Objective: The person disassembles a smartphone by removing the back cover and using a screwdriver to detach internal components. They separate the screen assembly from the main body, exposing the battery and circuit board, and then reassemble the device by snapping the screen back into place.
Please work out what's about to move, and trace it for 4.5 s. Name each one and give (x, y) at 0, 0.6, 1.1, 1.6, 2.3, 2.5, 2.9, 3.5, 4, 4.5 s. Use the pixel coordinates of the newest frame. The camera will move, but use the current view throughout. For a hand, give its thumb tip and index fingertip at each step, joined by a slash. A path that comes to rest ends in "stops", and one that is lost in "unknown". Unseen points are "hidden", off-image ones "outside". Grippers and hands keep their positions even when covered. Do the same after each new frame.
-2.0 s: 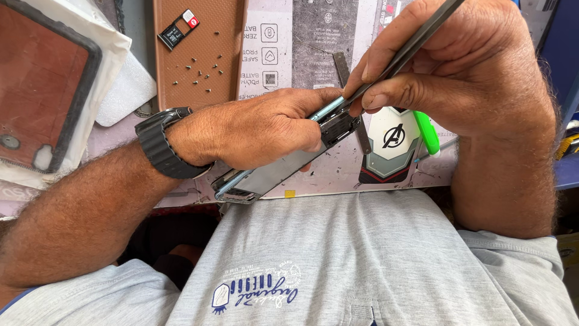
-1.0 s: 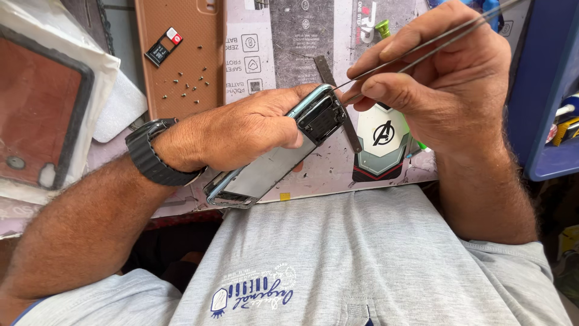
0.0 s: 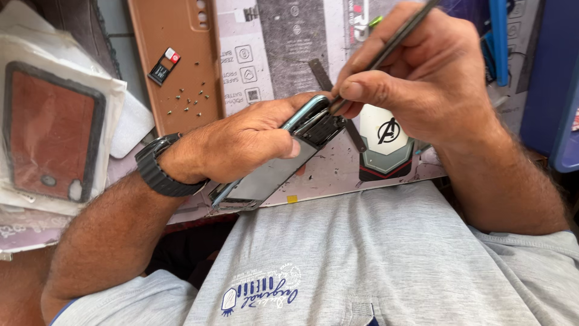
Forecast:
smartphone body with battery and circuit board: (278, 158) (268, 163) (268, 164) (263, 161) (255, 162) (255, 161) (255, 161) (258, 160) (258, 160) (263, 163)
light blue phone frame with metal plate: (278, 158) (268, 165) (268, 166) (263, 163) (256, 164) (255, 163) (255, 163) (258, 161) (258, 161) (264, 164)
black camera lens cover: (323, 130) (314, 136) (314, 135) (306, 132) (301, 127) (301, 128) (303, 127) (304, 127) (321, 128) (250, 67)
metal tweezers: (385, 53) (392, 76) (376, 76) (318, 153) (328, 156) (329, 156) (331, 159) (328, 166) (351, 148) (257, 90)
left hand: (290, 152)/(333, 110) (285, 153)/(336, 118) (282, 153)/(332, 111) (281, 147)/(321, 116) (275, 150)/(323, 117) (274, 147)/(321, 112) (272, 149)/(322, 114) (276, 145)/(320, 116) (278, 145)/(311, 127) (284, 147)/(324, 119)
right hand: (357, 85)/(366, 60) (348, 110)/(363, 91) (367, 98)/(379, 70) (315, 121)/(299, 106) (312, 116)/(315, 117) (313, 117)/(317, 117) (313, 118)/(318, 117) (315, 121)/(318, 118) (328, 106)/(334, 113) (287, 68)/(284, 46)

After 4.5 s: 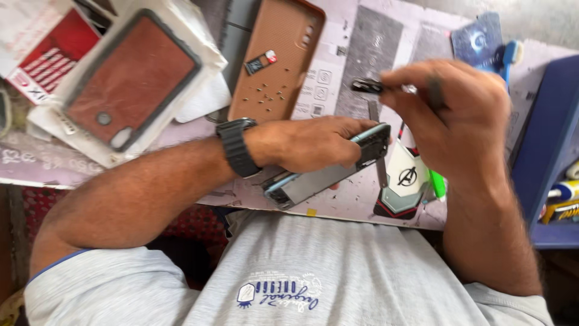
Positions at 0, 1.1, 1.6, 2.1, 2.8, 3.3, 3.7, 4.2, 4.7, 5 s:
black camera lens cover: (366, 87) (286, 56) stops
metal tweezers: (434, 92) (485, 146) (472, 142) stops
lime green screwdriver: (426, 107) (426, 107) (478, 109) (428, 166) (420, 160) (417, 160) (416, 162) (417, 160) (403, 160) (404, 161)
left hand: (360, 157)/(387, 147) (355, 168)/(392, 153) (363, 144)/(390, 146) (347, 123)/(378, 154) (346, 128)/(368, 168) (345, 127)/(368, 167) (346, 125)/(368, 164) (346, 126)/(369, 165) (347, 126)/(372, 152) (349, 129)/(374, 145)
right hand: (388, 97)/(397, 81) (448, 139)/(463, 126) (468, 112)/(469, 106) (427, 171)/(497, 158) (423, 167)/(487, 157) (422, 170)/(486, 159) (422, 169)/(482, 159) (423, 169)/(481, 161) (423, 177)/(450, 169) (418, 181)/(449, 175)

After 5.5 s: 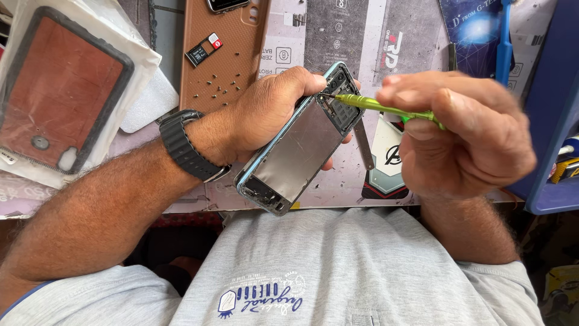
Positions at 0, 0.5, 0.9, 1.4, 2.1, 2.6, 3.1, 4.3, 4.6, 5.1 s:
smartphone body with battery and circuit board: (300, 140) (299, 136) (300, 135) (300, 134) (302, 134) (302, 134) (302, 134) (302, 134) (300, 133) (313, 123)
light blue phone frame with metal plate: (300, 140) (299, 136) (300, 135) (300, 134) (302, 134) (302, 134) (302, 134) (302, 134) (300, 133) (313, 123)
lime green screwdriver: (385, 108) (374, 103) (381, 100) (382, 97) (379, 103) (384, 95) (388, 92) (393, 93) (424, 82) (376, 127)
left hand: (317, 81)/(355, 94) (315, 75)/(348, 116) (317, 76)/(348, 114) (315, 74)/(354, 96) (316, 72)/(350, 111) (317, 72)/(355, 105) (316, 72)/(351, 113) (317, 71)/(349, 114) (315, 71)/(348, 112) (315, 65)/(356, 72)
right hand: (414, 129)/(431, 104) (401, 118)/(423, 99) (411, 117)/(432, 93) (403, 113)/(435, 90) (399, 115)/(429, 93) (408, 109)/(440, 85) (412, 109)/(447, 76) (402, 97)/(437, 63) (437, 90)/(510, 47) (306, 193)/(369, 80)

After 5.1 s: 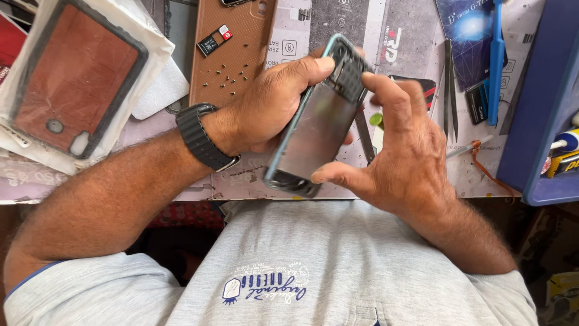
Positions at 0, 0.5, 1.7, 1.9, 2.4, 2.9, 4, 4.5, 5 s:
smartphone body with battery and circuit board: (318, 118) (340, 92) (333, 94) (332, 94) (330, 91) (331, 91) (336, 100) stops
light blue phone frame with metal plate: (318, 118) (345, 92) (341, 90) (342, 91) (349, 88) (351, 89) (346, 101) (341, 98) (340, 97)
lime green screwdriver: (377, 120) (358, 136) (356, 133) (359, 135) (362, 140) (363, 140) (435, 44) (437, 44) (427, 54)
left hand: (321, 63)/(359, 71) (326, 52)/(348, 12) (310, 32)/(354, 14) (309, 30)/(354, 15) (312, 51)/(352, 44) (315, 46)/(359, 42) (320, 34)/(366, 60) (326, 39)/(375, 65) (322, 39)/(372, 68)
right hand: (311, 184)/(370, 76) (318, 163)/(371, 68) (322, 159)/(366, 64) (328, 160)/(370, 65) (322, 162)/(374, 67) (323, 161)/(386, 62) (383, 46)/(389, 31) (381, 47)/(383, 27) (373, 41)/(384, 20)

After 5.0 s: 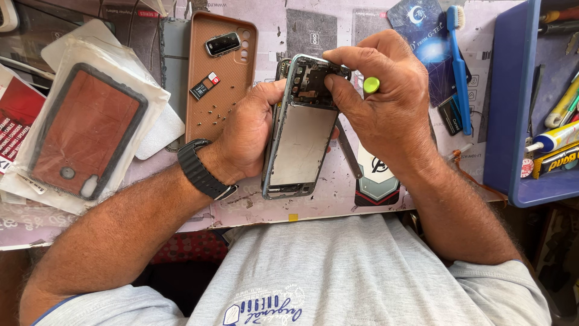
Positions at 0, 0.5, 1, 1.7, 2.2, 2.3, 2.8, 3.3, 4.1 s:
smartphone body with battery and circuit board: (300, 128) (298, 126) (297, 126) (286, 113) (281, 106) (280, 104) (272, 106) stops
light blue phone frame with metal plate: (306, 127) (303, 126) (305, 129) (292, 115) (293, 103) (294, 102) (308, 104) (332, 102) (356, 92)
lime green screwdriver: (371, 85) (366, 94) (361, 101) (340, 135) (314, 148) (319, 145) (338, 140) (361, 134) (393, 124)
left hand: (284, 82)/(331, 100) (280, 78)/(324, 91) (287, 75)/(317, 93) (251, 62)/(302, 66) (247, 64)/(296, 62) (245, 63)/(291, 64) (228, 60)/(287, 63) (225, 65)/(284, 60) (223, 59)/(291, 54)
right hand: (326, 79)/(330, 62) (327, 76)/(330, 58) (327, 71)/(328, 55) (294, 144)/(337, 72) (281, 168)/(312, 104) (289, 160)/(315, 99) (302, 155)/(322, 82) (342, 153)/(330, 80) (383, 138)/(354, 79)

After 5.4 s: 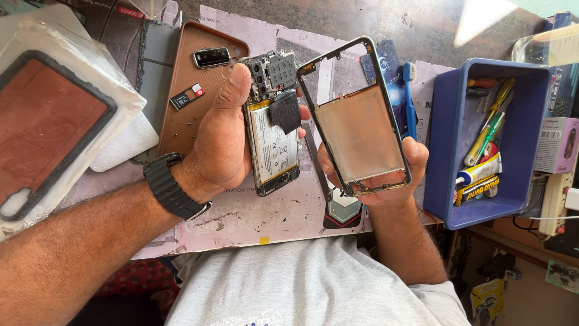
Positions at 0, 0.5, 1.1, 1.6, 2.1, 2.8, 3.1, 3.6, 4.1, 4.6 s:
smartphone body with battery and circuit board: (272, 123) (272, 125) (269, 126) (266, 121) (265, 117) (274, 118) (275, 117) (261, 120) (266, 121) (274, 129)
light blue phone frame with metal plate: (355, 120) (354, 119) (350, 117) (343, 120) (305, 108) (336, 67) (329, 61) (317, 68) stops
lime green screwdriver: hidden hidden hidden hidden (336, 161) (351, 104) (342, 95) (356, 134) (350, 162) (350, 161)
left hand: (233, 70)/(291, 84) (232, 74)/(293, 89) (225, 75)/(290, 88) (213, 76)/(283, 85) (210, 78)/(280, 73) (218, 74)/(290, 76) (221, 73)/(292, 75) (211, 80)/(277, 79) (219, 80)/(285, 83) (223, 83)/(297, 93)
right hand: (418, 143)/(346, 112) (416, 143)/(351, 110) (417, 138)/(346, 111) (386, 161)/(337, 109) (302, 162)/(329, 99) (320, 110)/(361, 58) (311, 101)/(352, 52) (352, 142)/(364, 147) (335, 174)/(360, 178) (304, 151)/(333, 119)

